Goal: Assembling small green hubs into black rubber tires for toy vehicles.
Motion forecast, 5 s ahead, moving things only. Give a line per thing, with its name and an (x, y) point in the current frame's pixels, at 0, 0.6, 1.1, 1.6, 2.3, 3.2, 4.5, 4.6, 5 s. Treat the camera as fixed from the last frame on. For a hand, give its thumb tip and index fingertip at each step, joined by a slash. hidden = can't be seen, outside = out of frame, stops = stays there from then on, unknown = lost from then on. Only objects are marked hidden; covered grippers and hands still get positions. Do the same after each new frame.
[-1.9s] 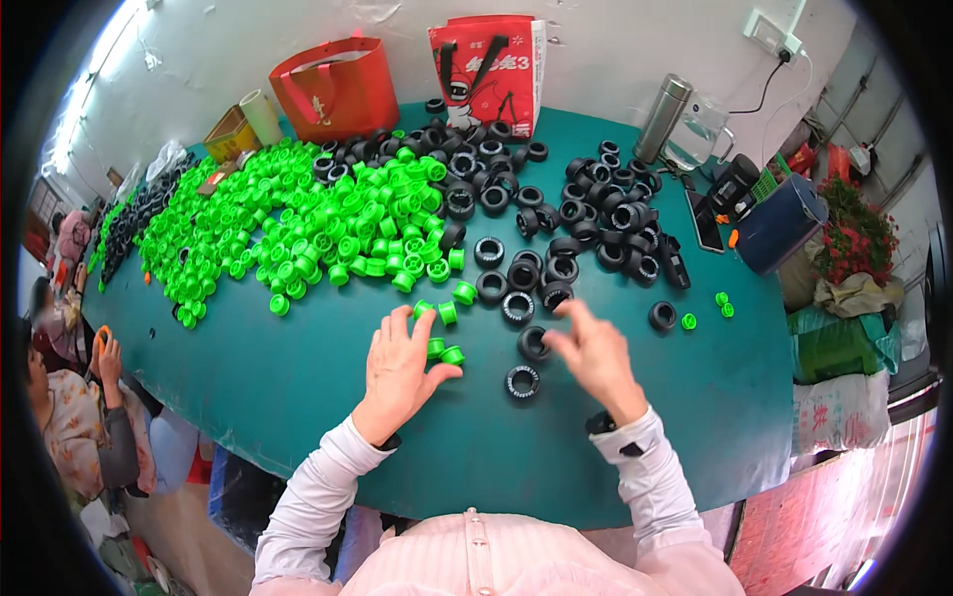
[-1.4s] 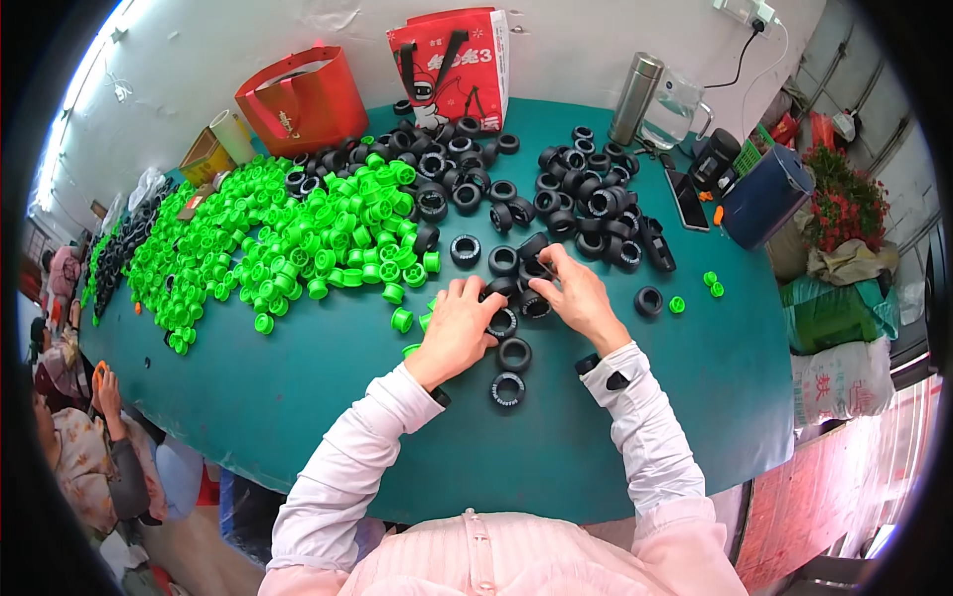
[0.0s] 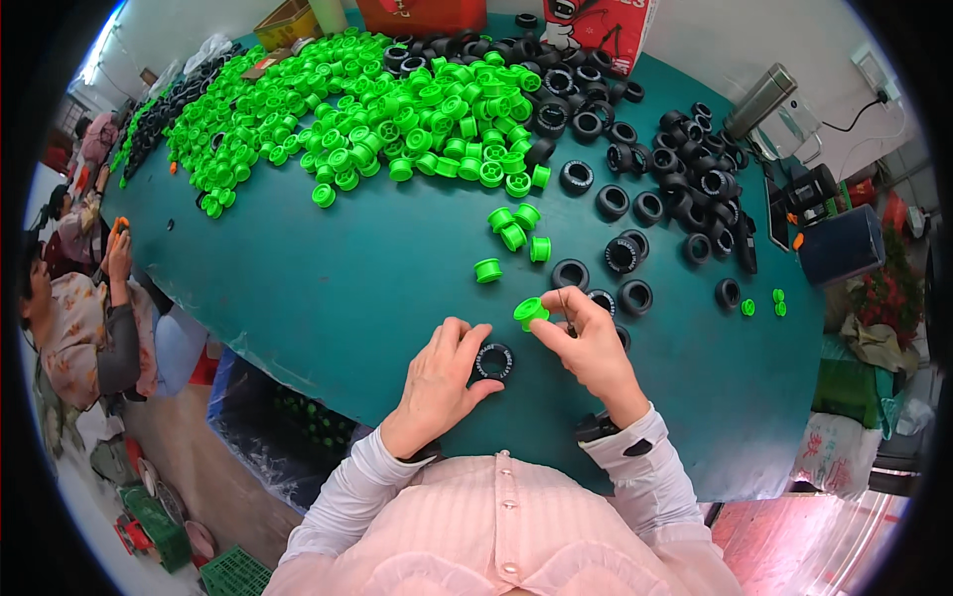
black rubber tire with white lettering: (493, 362) (481, 329) (479, 328) (488, 341) (495, 336) (484, 324) (496, 329) (501, 327) (503, 332)
green plastic wheel hub: (530, 311) (527, 334) (501, 337) (507, 355) (509, 345) (489, 329) (502, 335) stops
small awl with yellow handle: (567, 317) (568, 343) (563, 345) (557, 348) (550, 347) (549, 337) stops
left hand: (490, 387)/(486, 334) (480, 344)/(490, 313) (481, 333)/(502, 312) (516, 366)/(518, 332) (510, 345)/(520, 322) (491, 337)/(489, 308) (502, 332)/(501, 316) (509, 333)/(504, 317) (511, 339)/(506, 320)
right hand: (534, 325)/(540, 308) (527, 352)/(532, 318) (511, 353)/(511, 316) (512, 371)/(516, 328) (510, 353)/(517, 321) (511, 329)/(518, 310) (513, 329)/(520, 319) stops

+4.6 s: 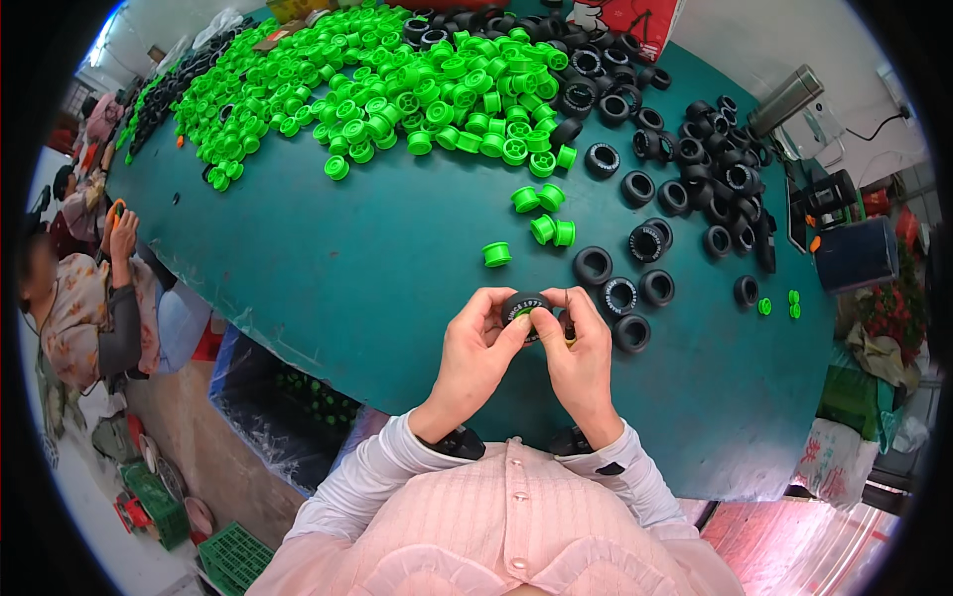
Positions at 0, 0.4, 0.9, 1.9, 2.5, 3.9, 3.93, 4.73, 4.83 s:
black rubber tire with white lettering: (526, 313) (527, 317) (513, 312) (527, 327) (526, 330) (517, 328) (520, 328) (487, 304) (492, 302)
green plastic wheel hub: (524, 319) (527, 321) (510, 318) (528, 333) (529, 337) (521, 343) (522, 343) (480, 312) (484, 312)
small awl with yellow handle: (567, 329) (567, 326) (566, 322) (573, 359) hidden hidden hidden hidden hidden
left hand: (527, 318)/(523, 301) (529, 325)/(524, 304) (516, 315)/(514, 292) (529, 333)/(529, 313) (531, 339)/(528, 317) (521, 319)/(526, 314) (522, 315)/(527, 312) (470, 280)/(481, 287) (476, 276)/(487, 284)
right hand: (536, 315)/(545, 302) (535, 315)/(542, 306) (525, 318)/(539, 306) (543, 331)/(542, 322) (539, 324)/(548, 320) (530, 331)/(534, 325) (531, 328)/(536, 323) (482, 298)/(490, 295) (484, 299)/(494, 293)

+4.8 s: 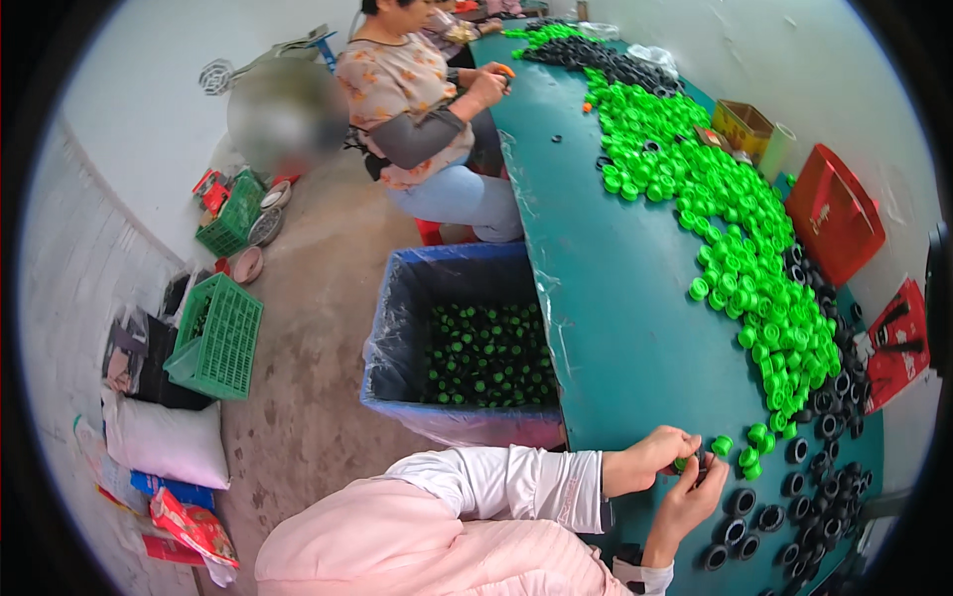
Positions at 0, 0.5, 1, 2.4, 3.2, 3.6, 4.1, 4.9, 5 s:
black rubber tire with white lettering: (692, 463) (697, 472) (691, 486) (692, 500) (692, 505) (698, 498) (704, 489) (702, 470) (701, 470)
green plastic wheel hub: (682, 463) (696, 474) (686, 491) (689, 501) (692, 505) (697, 499) (706, 493) (697, 475) (697, 475)
small awl with yellow handle: hidden (685, 517) (701, 518) (709, 524) (712, 524) (716, 524) (709, 526) (699, 493) (698, 493)
left hand: (699, 441)/(698, 451) (702, 472)/(707, 464) (684, 490)/(697, 478) (694, 487)/(697, 489) (699, 495)/(703, 491) (702, 487)/(704, 489) (706, 500)/(724, 467) (706, 478)/(717, 459) (705, 482)/(718, 459)
right hand: (696, 458)/(702, 460) (709, 476)/(706, 475) (697, 489)/(699, 496) (696, 507)/(708, 499) (703, 506)/(707, 505) (704, 505)/(710, 500) (696, 500)/(706, 494) (696, 496)/(691, 502) (696, 497)/(688, 503)

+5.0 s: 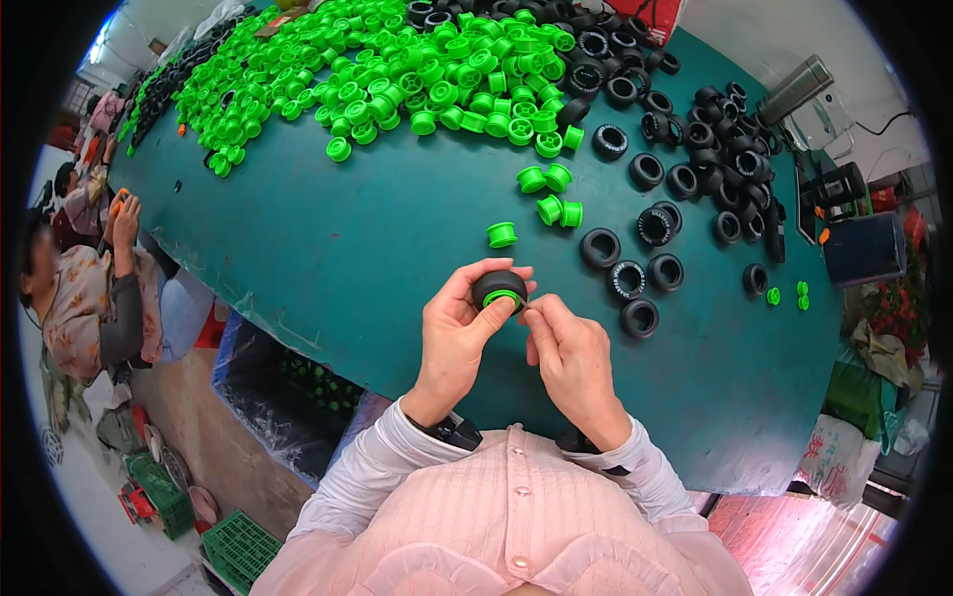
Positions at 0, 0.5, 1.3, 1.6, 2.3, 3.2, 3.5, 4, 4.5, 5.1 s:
black rubber tire with white lettering: (499, 291) (507, 293) (509, 297) (513, 286) (511, 298) (515, 285) (518, 287) (523, 291) (521, 277) (495, 285)
green plastic wheel hub: (500, 299) (510, 302) (512, 302) (517, 293) (515, 304) (519, 292) (521, 293) (529, 296) (529, 283) (502, 290)
right hand: (529, 314)/(531, 323) (534, 306)/(532, 323) (537, 313)/(539, 304) (540, 301)/(546, 269) (536, 314)/(536, 277) (541, 297)/(545, 269) (540, 298)/(544, 270) (555, 298)/(549, 271) (550, 292)/(544, 276) (526, 300)/(525, 282)

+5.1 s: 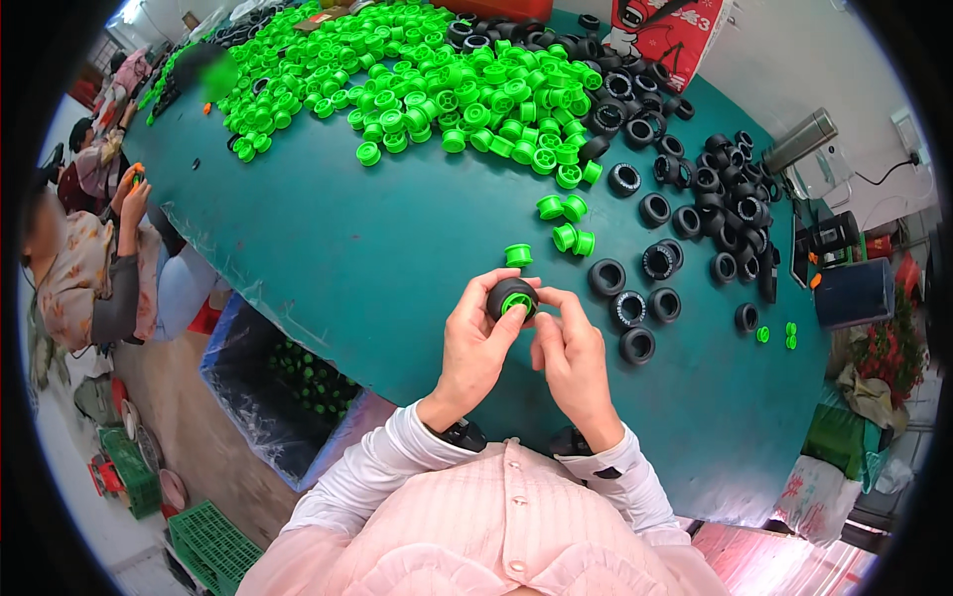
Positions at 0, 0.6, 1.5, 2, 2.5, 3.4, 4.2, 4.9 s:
black rubber tire with white lettering: (511, 299) (518, 292) (495, 295) (509, 303) (503, 309) (549, 299) (598, 361) (584, 322)
green plastic wheel hub: (517, 305) (519, 298) (495, 297) (513, 307) (508, 318) (548, 304) (591, 358) (577, 319)
left hand: (524, 305)/(521, 271) (527, 308)/(525, 273) (525, 294)/(517, 255) (518, 314)/(523, 280) (516, 322)/(525, 292) (521, 303)/(525, 277) (548, 319)/(556, 313) (542, 299)/(546, 296)
right hand: (537, 317)/(538, 300) (550, 312)/(548, 287) (541, 294)/(537, 268) (532, 321)/(537, 284) (534, 331)/(527, 287) (542, 317)/(550, 290) (568, 339)/(577, 308) (555, 312)/(566, 281)

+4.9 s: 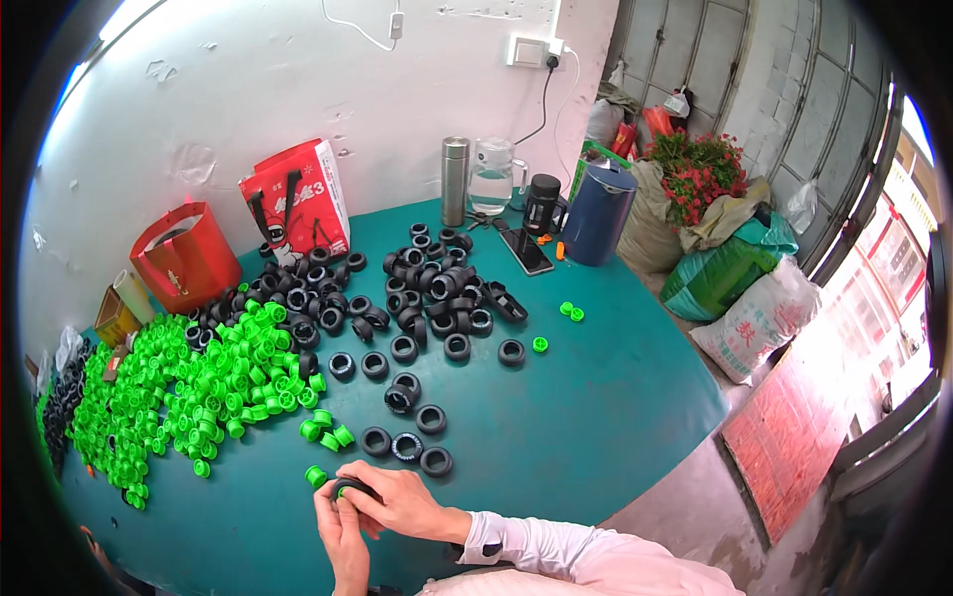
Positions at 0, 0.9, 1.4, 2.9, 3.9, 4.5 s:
black rubber tire with white lettering: (351, 493) (341, 504) (345, 497) (339, 502) (263, 568) (263, 568)
green plastic wheel hub: (345, 495) (343, 512) (346, 499) (340, 504) (261, 568) (261, 568)
green plastic wheel hub: (316, 477) (316, 477) (316, 477) (316, 477) (358, 492) (365, 500)
black rubber tire with white lettering: (375, 441) (375, 441) (375, 441) (375, 441) (375, 441) (342, 430)
left hand: (338, 493)/(346, 487) (327, 498)/(332, 496) (335, 496)/(346, 487) (337, 500)/(343, 489) (314, 495)/(296, 476) (352, 449)/(332, 410)
right hand: (350, 495)/(342, 471) (337, 501)/(348, 489) (358, 485)/(356, 483) (363, 501)/(363, 488) (377, 500)/(369, 484) (393, 509)/(382, 481)

